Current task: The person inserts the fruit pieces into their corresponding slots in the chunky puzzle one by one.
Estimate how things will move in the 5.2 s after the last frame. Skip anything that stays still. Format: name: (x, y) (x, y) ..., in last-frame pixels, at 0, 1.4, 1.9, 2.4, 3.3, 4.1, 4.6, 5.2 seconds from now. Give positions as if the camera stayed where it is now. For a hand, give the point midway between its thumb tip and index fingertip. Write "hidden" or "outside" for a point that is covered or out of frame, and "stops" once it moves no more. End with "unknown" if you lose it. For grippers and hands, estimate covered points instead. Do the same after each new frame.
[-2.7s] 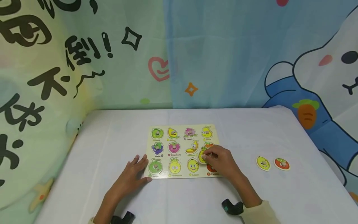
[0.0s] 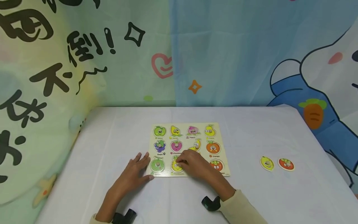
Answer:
yellow lemon puzzle piece: (267, 164) (267, 164) (267, 164) (267, 164) (266, 163) (252, 154) (243, 149) (226, 150)
right hand: (184, 161) (238, 149) (260, 153) (279, 160) (270, 159) (258, 151) (248, 147) (231, 149)

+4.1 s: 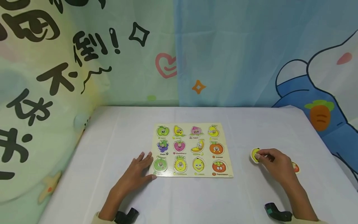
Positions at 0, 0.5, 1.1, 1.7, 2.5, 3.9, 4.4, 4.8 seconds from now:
yellow lemon puzzle piece: (256, 156) (247, 151) (229, 151) (204, 163) (199, 165) stops
right hand: (262, 153) (252, 148) (235, 150) (210, 161) (204, 162) (230, 151) (258, 150) (275, 152)

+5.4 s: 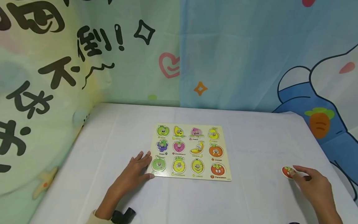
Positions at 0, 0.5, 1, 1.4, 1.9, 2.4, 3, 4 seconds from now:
red-orange persimmon puzzle piece: (289, 172) (288, 172) (283, 170) (265, 164) (249, 162) (232, 162) (220, 167) (218, 168)
right hand: (296, 167) (294, 170) (290, 168) (272, 163) (254, 161) (238, 161) (227, 165) (223, 167)

